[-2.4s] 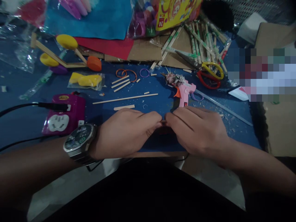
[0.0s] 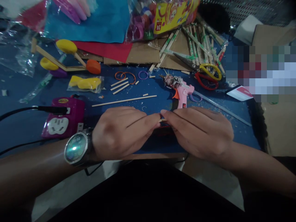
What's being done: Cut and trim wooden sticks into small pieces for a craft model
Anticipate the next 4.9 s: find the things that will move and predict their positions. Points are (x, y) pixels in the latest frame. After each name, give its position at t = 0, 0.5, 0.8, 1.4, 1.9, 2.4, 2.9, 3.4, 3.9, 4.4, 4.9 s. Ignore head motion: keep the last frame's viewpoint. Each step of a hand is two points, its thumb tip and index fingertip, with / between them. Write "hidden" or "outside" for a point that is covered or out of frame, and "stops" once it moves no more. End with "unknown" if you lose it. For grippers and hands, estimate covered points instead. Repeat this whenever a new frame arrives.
red and yellow handled scissors: (198, 68) (198, 68) (198, 68) (198, 68) (198, 68) (198, 68) (198, 68) (195, 65) (195, 66) (222, 51) (174, 110)
short wooden stick piece: (160, 121) (159, 121) (160, 119) (156, 115) (158, 120) (121, 84) (130, 84) (128, 81) (130, 88) (132, 88) (137, 98)
long round wooden stick: (165, 120) (165, 121) (167, 118) (169, 116) (166, 118) (183, 105) (156, 105) stops
left hand: (151, 124)/(160, 124) (159, 123)/(148, 135) (159, 116)/(159, 133) (158, 112)/(154, 131) (161, 117)/(153, 137) (116, 81)/(130, 103) (134, 86)/(137, 100) (132, 82)/(138, 95) (134, 93)/(139, 102) (135, 94)/(141, 103) (136, 100)/(144, 109)
right hand: (175, 122)/(162, 115) (170, 122)/(165, 116) (175, 118)/(164, 112) (169, 119)/(162, 108) (168, 122)/(158, 113) (160, 127)/(151, 129) (162, 118)/(149, 117) (202, 76)/(200, 63) (200, 76)/(202, 59) (207, 74)/(224, 51) (175, 130)/(168, 103)

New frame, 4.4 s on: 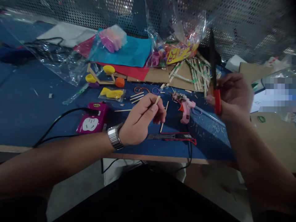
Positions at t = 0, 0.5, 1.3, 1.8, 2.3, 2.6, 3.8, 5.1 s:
red and yellow handled scissors: (214, 82) (183, 117) (183, 122) (183, 122) (183, 122) stops
short wooden stick piece: (157, 101) (159, 107) (161, 114) (161, 114) (161, 114) (162, 113) (162, 110) (160, 109)
left hand: (160, 104)/(161, 110) (160, 109)/(162, 115) (160, 119)/(168, 119) (160, 118)/(167, 121) (159, 117)/(168, 120) (159, 117)/(168, 120) (159, 113)/(167, 118) (162, 110)/(168, 116)
right hand: (205, 95)/(216, 82) (182, 134)/(178, 112) (184, 137)/(176, 114) (184, 137)/(176, 114) (185, 137)/(177, 115) (186, 134)/(177, 114) (185, 133)/(178, 113) (185, 131)/(178, 115)

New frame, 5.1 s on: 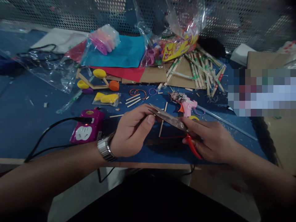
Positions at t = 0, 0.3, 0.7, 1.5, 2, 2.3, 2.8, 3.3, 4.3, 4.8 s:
red and yellow handled scissors: (182, 126) (185, 122) (182, 126) (183, 125) (183, 124) (183, 126) (186, 119) (183, 124) (183, 123) (183, 121)
short wooden stick piece: (154, 115) (156, 113) (154, 113) (154, 113) (152, 112) stops
left hand: (155, 117)/(163, 123) (152, 116)/(159, 122) (152, 114)/(160, 121) (153, 112)/(159, 121) (150, 112)/(157, 121) (152, 110)/(158, 121) (151, 108)/(156, 122) (151, 108)/(156, 124) (150, 109)/(159, 122) (151, 110)/(157, 120)

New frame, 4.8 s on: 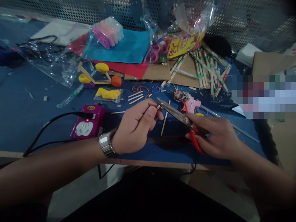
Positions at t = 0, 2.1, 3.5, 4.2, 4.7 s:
red and yellow handled scissors: (186, 120) (192, 114) (191, 110) (192, 108) (191, 108)
short wooden stick piece: (158, 108) (129, 93) hidden (135, 94) (135, 94)
long round wooden stick: (166, 118) (166, 118) (166, 118) (165, 111) (165, 111)
left hand: (155, 107)/(161, 118) (132, 96)/(136, 87) (158, 120)/(156, 111) (160, 121)/(154, 120) (160, 121)/(155, 120)
right hand: (190, 132)/(183, 114) (190, 124)/(187, 106) (190, 123)/(186, 105) (190, 122)/(188, 104) (190, 117)/(189, 101)

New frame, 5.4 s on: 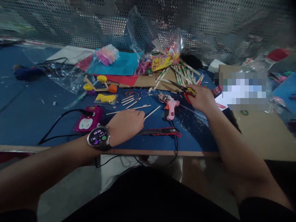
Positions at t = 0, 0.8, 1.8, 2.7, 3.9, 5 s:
long round wooden stick: (150, 113) (146, 118) (145, 120) (142, 121) stops
flat wooden popsicle stick: hidden (129, 116) (142, 117) (139, 118) stops
left hand: (142, 119)/(139, 122) (121, 120)/(120, 117) (136, 117)/(133, 119) (131, 118)/(132, 121) stops
right hand: (188, 96)/(185, 86) (153, 117)/(153, 115) (150, 119)/(152, 120) (151, 120)/(148, 120) (149, 119)/(150, 120) (149, 119)/(147, 120)

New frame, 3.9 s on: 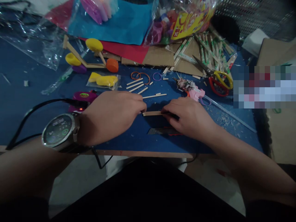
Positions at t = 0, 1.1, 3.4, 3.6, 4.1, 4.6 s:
long round wooden stick: (156, 115) (155, 115) (167, 114) (167, 114) (167, 114) (164, 114)
left hand: (138, 110)/(140, 114) (139, 110)/(140, 115) (148, 114)/(145, 117) stops

